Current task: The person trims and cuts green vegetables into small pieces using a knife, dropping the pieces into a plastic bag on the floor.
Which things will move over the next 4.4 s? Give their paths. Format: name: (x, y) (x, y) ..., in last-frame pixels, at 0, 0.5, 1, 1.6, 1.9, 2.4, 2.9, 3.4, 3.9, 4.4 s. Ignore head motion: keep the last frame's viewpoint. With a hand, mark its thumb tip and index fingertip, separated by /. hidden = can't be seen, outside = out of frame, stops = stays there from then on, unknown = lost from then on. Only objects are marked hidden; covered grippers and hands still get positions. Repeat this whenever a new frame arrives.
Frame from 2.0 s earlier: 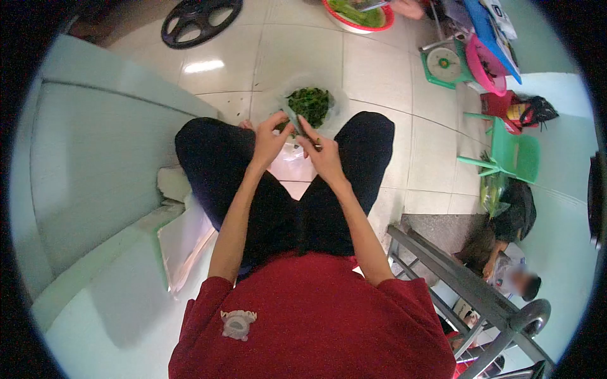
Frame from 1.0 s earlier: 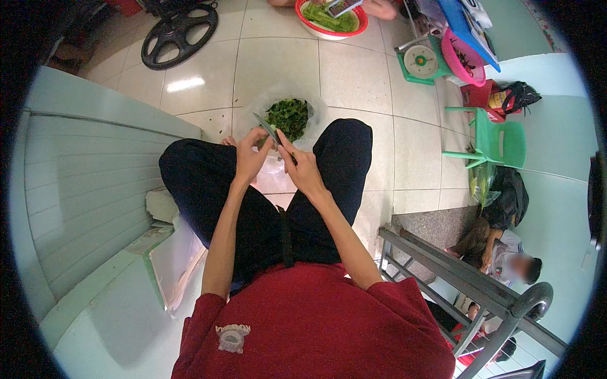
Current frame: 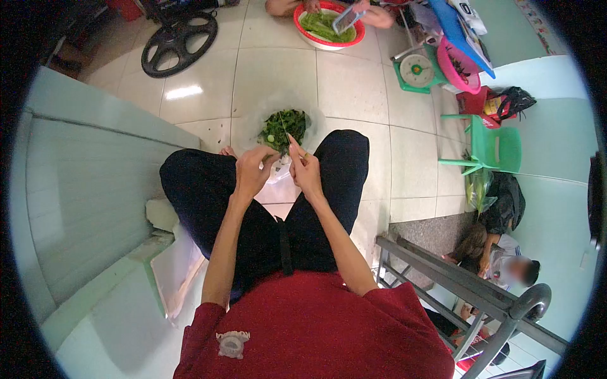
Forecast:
kitchen knife with dark handle: (287, 137) (289, 110) (286, 111) (263, 140) (262, 140) (277, 136) (296, 113) (270, 132) (260, 138) (258, 137)
left hand: (274, 156)/(274, 153) (260, 140)/(257, 142) (260, 140)/(257, 138) (262, 143)/(261, 140) (264, 144)/(261, 140) (269, 151)/(266, 148) (263, 143)/(260, 146) stops
right hand: (290, 147)/(288, 137) (280, 119)/(288, 114) (281, 121)/(284, 121) (271, 148)/(269, 131) (271, 147)/(265, 136) (277, 139)/(275, 130) (280, 116)/(285, 115) (271, 138)/(270, 126) (267, 144)/(260, 134) (266, 145)/(260, 133)

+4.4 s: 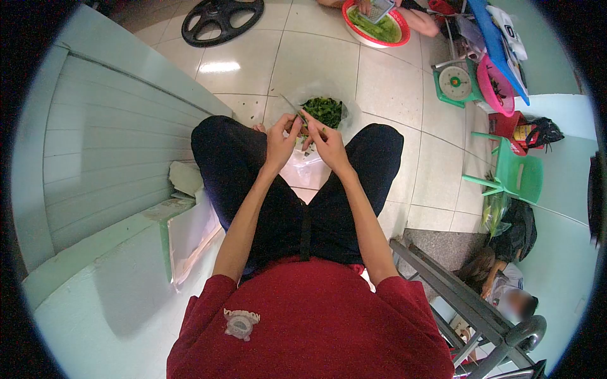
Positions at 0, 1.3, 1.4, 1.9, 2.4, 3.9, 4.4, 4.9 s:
kitchen knife with dark handle: (301, 116) (304, 114) (305, 114) (302, 115) (312, 123) stops
right hand: (308, 125)/(303, 113) (308, 125)/(307, 114) (309, 124)/(308, 113) (307, 124)/(303, 115) (310, 123)/(315, 115) (310, 127)/(312, 129) (313, 132)/(313, 134) (315, 134)/(311, 118)

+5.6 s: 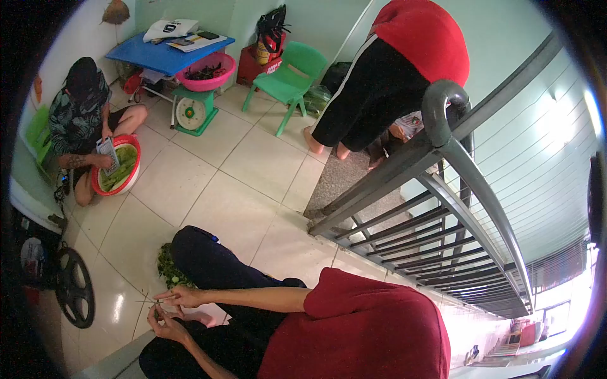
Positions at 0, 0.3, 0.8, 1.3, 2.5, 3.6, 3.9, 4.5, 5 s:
kitchen knife with dark handle: (156, 301) (156, 301) (157, 302) (158, 301) (160, 285) (146, 272) (157, 291) (154, 300) (154, 298)
left hand: (158, 307)/(155, 306) (157, 307)/(154, 306) (156, 308)/(153, 307) (158, 307)/(156, 306) (145, 309)/(144, 310) (147, 310)/(148, 310) (152, 308)/(151, 309) stops
right hand: (164, 302)/(153, 296) (165, 303)/(153, 297) (167, 303)/(155, 298) (163, 302)/(152, 299) (160, 288)/(153, 282) (148, 287)/(153, 281) (161, 300)/(170, 291) (160, 298)/(169, 300) (162, 298)/(164, 296)

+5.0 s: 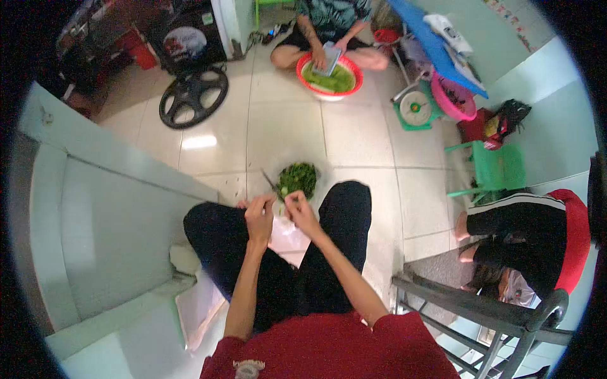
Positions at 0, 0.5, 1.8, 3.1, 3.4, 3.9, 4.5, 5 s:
kitchen knife with dark handle: (279, 192) (278, 196) (282, 193) (290, 217) (290, 220) (307, 184) (317, 178) (308, 175)
right hand: (285, 201)/(287, 200) (285, 203)/(279, 193) (287, 200)/(283, 188) (294, 224)/(296, 214) (295, 228)/(297, 220) (287, 194)/(306, 179) (292, 183)/(309, 171) (295, 179)/(310, 172)

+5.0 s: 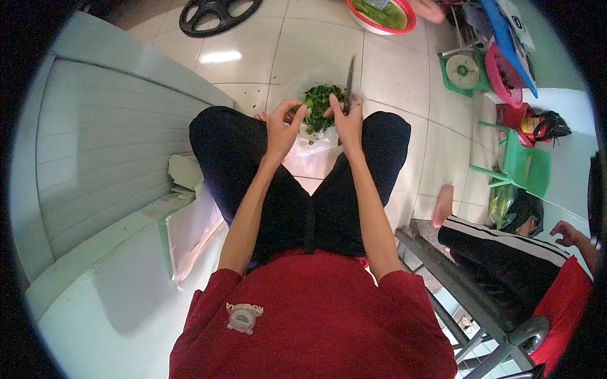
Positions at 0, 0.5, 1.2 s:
kitchen knife with dark handle: (348, 95) (311, 109) (307, 107)
right hand: (332, 94)/(350, 92) (315, 113)/(315, 99) (313, 115)/(318, 99)

